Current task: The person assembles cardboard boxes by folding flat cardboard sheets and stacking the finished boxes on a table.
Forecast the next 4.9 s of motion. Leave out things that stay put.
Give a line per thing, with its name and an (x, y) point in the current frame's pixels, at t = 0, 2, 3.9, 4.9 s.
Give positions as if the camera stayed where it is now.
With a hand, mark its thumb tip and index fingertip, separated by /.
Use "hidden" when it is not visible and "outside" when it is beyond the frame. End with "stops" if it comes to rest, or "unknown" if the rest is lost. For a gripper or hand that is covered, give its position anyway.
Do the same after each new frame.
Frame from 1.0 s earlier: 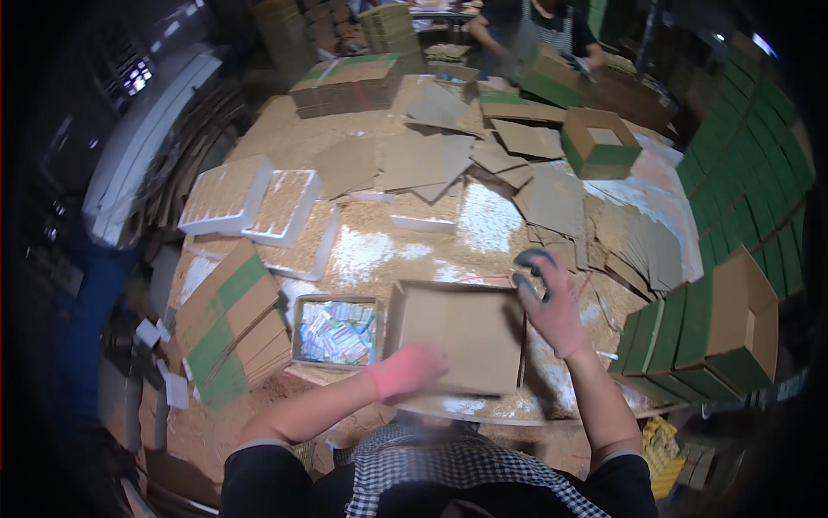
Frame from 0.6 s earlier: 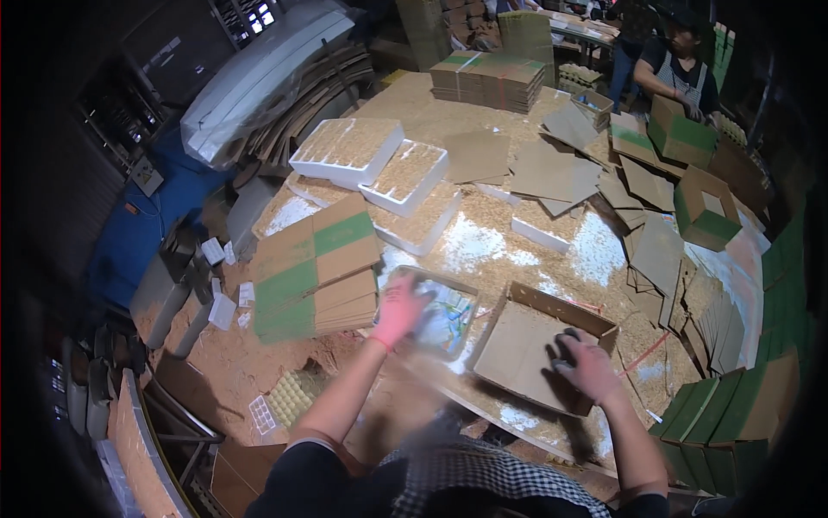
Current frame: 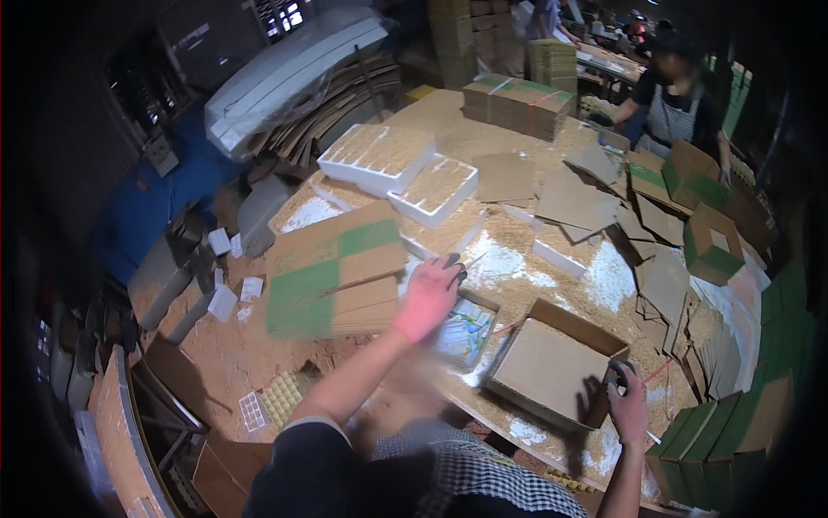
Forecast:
small box of colorful packets: (459, 329) (582, 330) stops
stack of flat green and brown cartons: (336, 272) (336, 272) (451, 332) hidden
green and brown carton: hidden hidden (463, 319) (466, 291)
left hand: (456, 288)/(457, 277) (670, 371)/(672, 342) (374, 289)/(373, 265) (393, 309)/(402, 289)
right hand: (610, 384)/(614, 367) (709, 489)/(716, 487) (511, 385)/(544, 375) (543, 296)/(543, 288)

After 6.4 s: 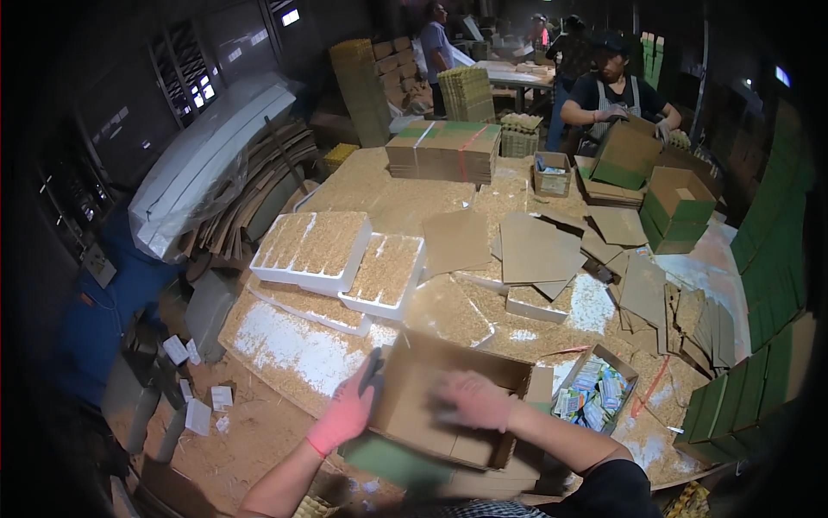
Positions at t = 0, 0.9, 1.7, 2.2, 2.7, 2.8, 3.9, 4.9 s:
green and brown carton: (446, 401) (410, 426) (460, 402) (504, 395) (499, 395) (499, 395) (502, 393) hidden
white foam tray filled with husks: (449, 313) (439, 315) (540, 420) (497, 393) (495, 401) (495, 401) hidden hidden
brown cardboard liner sheet: (455, 241) (455, 241) (455, 241) (455, 241) (453, 239) (467, 239) (496, 397) hidden
small colorful packet: hidden hidden hidden hidden (591, 414) (619, 427) (515, 395) hidden
left hand: (373, 396)/(370, 365) (345, 418)/(339, 402) (445, 370)/(459, 368) (443, 360)/(446, 344) (446, 269)/(451, 263) (452, 270)/(458, 262) (456, 391)/(473, 373) unknown
right hand: (438, 413)/(430, 392) (462, 322)/(468, 329) (626, 369)/(617, 369) (506, 423)/(512, 398) (583, 426)/(592, 405) (612, 426)/(619, 410) (538, 410)/(541, 398) unknown

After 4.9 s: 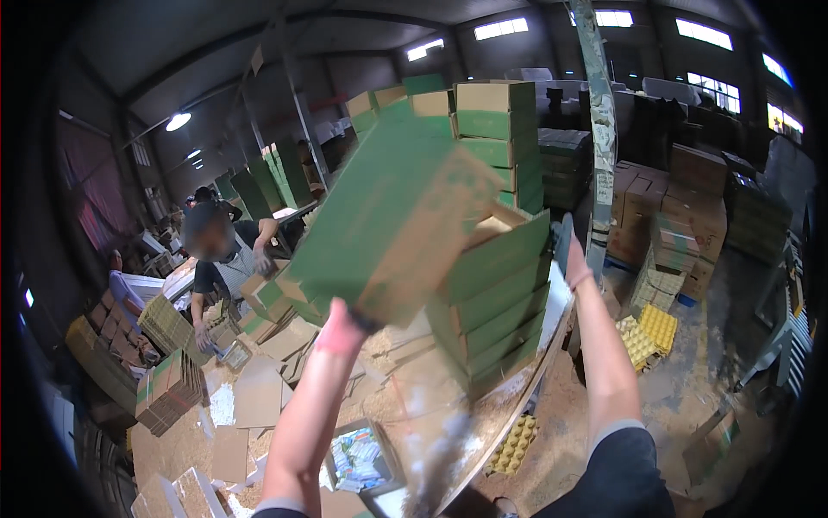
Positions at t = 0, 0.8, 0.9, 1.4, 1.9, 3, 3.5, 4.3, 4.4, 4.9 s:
green and brown carton: (388, 220) (433, 214) stops
white foam tray filled with husks: (191, 513) (191, 513) (191, 513) (191, 513) (191, 513) (191, 513) (191, 513) outside outside outside
left hand: (345, 269)/(377, 258) outside outside outside outside outside outside outside outside outside
right hand: (557, 223)/(552, 216) outside/(385, 517) outside (305, 506)/(290, 483) (249, 489)/(239, 479) outside outside (225, 496)/(227, 496) (258, 502)/(260, 498) outside/(269, 516)

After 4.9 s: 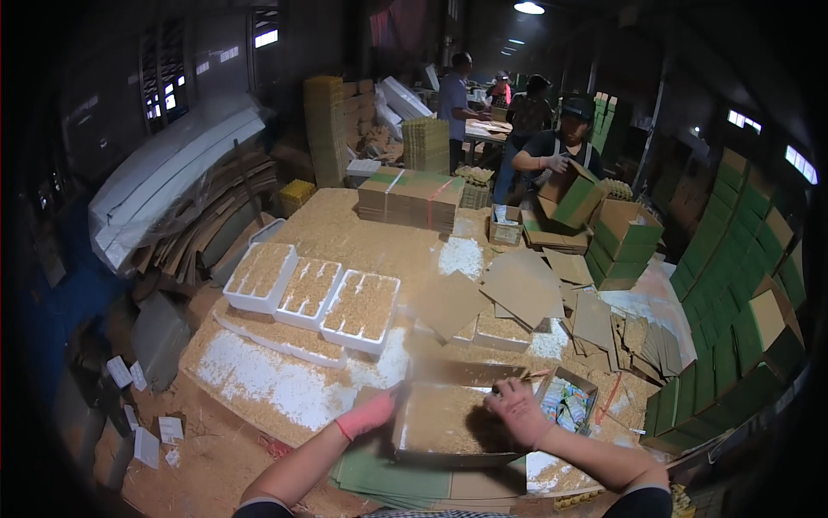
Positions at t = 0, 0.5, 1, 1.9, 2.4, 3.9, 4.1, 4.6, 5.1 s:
green and brown carton: (466, 414) (464, 413) (459, 412) (457, 410) (675, 313) hidden hidden hidden hidden
green and brown carton: hidden hidden (429, 475) (429, 475) hidden (448, 405) (439, 414) (478, 422) (427, 434)
brown cardboard liner sheet: (449, 304) (460, 304) (444, 415) (454, 416) hidden hidden hidden hidden hidden
small colorful packet: hidden hidden (565, 405) (456, 407) hidden hidden hidden hidden hidden
left hand: (406, 384)/(408, 376) (447, 332)/(452, 330) (403, 442)/(414, 441) (425, 418)/(420, 403) (654, 322)/(662, 321) (384, 409)/(364, 383) (430, 410)/(439, 378) (424, 461)/(434, 454) (440, 439)/(447, 416)
right hand: (494, 413)/(494, 398) (535, 432)/(534, 416) (566, 412)/(571, 409) (491, 426)/(509, 411) (780, 366)/(790, 362) (531, 437)/(534, 415) (544, 409)/(550, 383) (495, 357)/(489, 341) (481, 390)/(477, 359)

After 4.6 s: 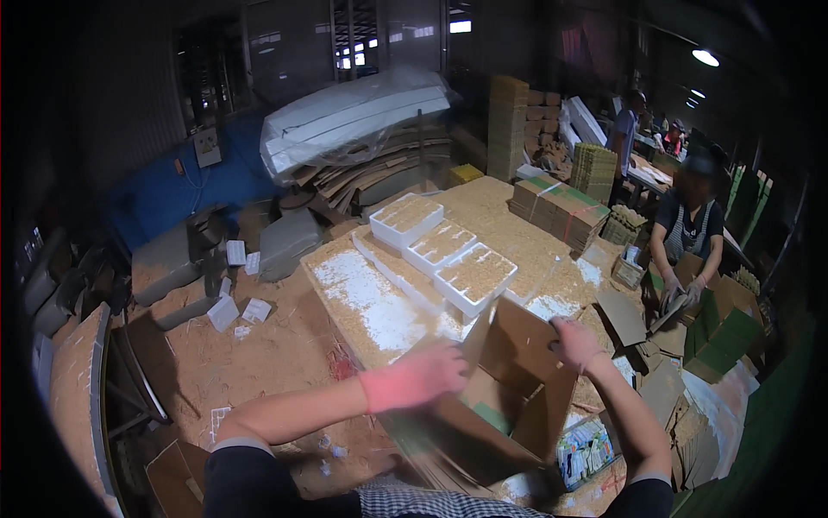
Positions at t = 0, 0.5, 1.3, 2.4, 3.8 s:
green and brown carton: (505, 388) (462, 383) (456, 382) (456, 388) (487, 380)
white foam tray filled with husks: (475, 276) (475, 276) (475, 276) (508, 340) (486, 382)
left hand: (442, 383)/(453, 383) (469, 397)/(487, 381) (383, 368)/(389, 367) (449, 342)/(459, 336) (523, 319)/(528, 314)
right hand: (551, 347)/(553, 331) (522, 360)/(533, 333) (440, 411)/(426, 384) (546, 365)/(561, 338) (573, 408)/(579, 403)

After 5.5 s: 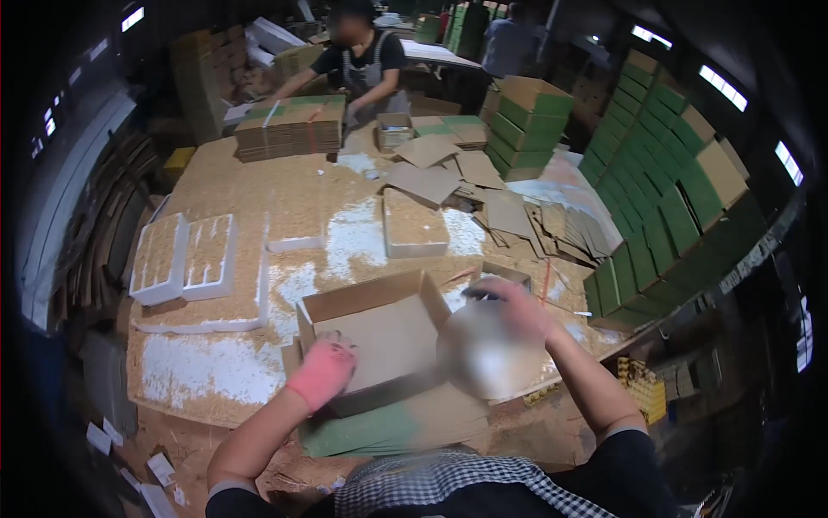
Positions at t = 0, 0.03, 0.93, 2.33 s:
green and brown carton: (375, 339) (387, 339) (406, 348) (635, 189)
brown cardboard liner sheet: (382, 343) (394, 343) (435, 355) hidden
left hand: (362, 378)/(363, 352) (357, 371)/(356, 344) (348, 370)/(339, 377) (628, 200)/(624, 192)
right hand: (495, 319)/(488, 310) (510, 301)/(504, 289) (512, 328)/(514, 325) (764, 259)/(778, 258)

